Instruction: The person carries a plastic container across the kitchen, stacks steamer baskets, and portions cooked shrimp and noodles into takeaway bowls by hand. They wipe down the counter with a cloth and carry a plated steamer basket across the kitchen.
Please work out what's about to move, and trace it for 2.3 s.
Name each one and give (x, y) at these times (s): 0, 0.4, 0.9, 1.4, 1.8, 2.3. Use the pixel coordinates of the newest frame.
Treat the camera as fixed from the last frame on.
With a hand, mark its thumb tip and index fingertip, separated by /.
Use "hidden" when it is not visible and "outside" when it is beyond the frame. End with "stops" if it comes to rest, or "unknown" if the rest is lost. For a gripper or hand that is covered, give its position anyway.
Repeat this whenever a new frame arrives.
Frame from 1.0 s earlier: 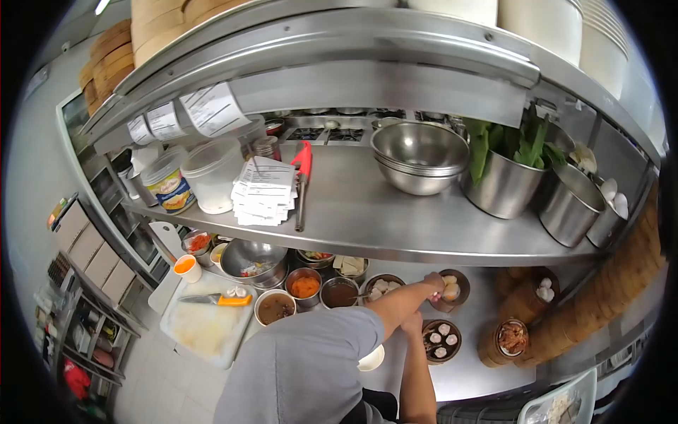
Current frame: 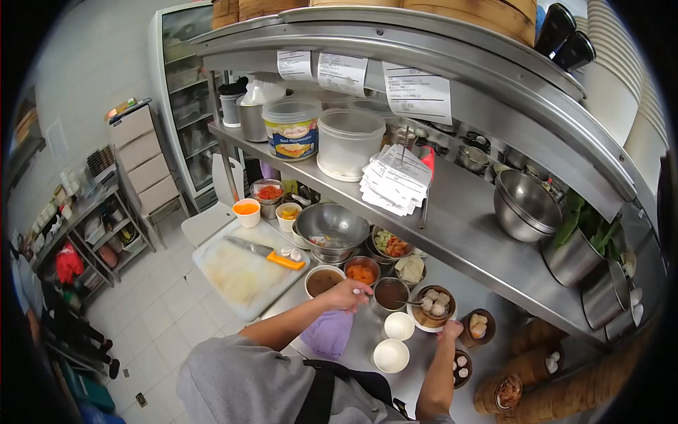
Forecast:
bamboo steamer basket of dumplings: (434, 305) (459, 294) (287, 293) (144, 297) (86, 314) hidden
white plate: (430, 312) (453, 301) (287, 296) (142, 302) (90, 314) hidden
left hand: (365, 297)/(370, 294) (405, 278)/(402, 283) (255, 278)/(273, 285) (123, 309)/(133, 304) (82, 331)/(85, 323) unknown
right hand: (449, 321)/(454, 318) (475, 312)/(477, 306) (319, 303)/(324, 289) (154, 284)/(154, 277) (95, 285)/(94, 282) (96, 284)/(96, 284)

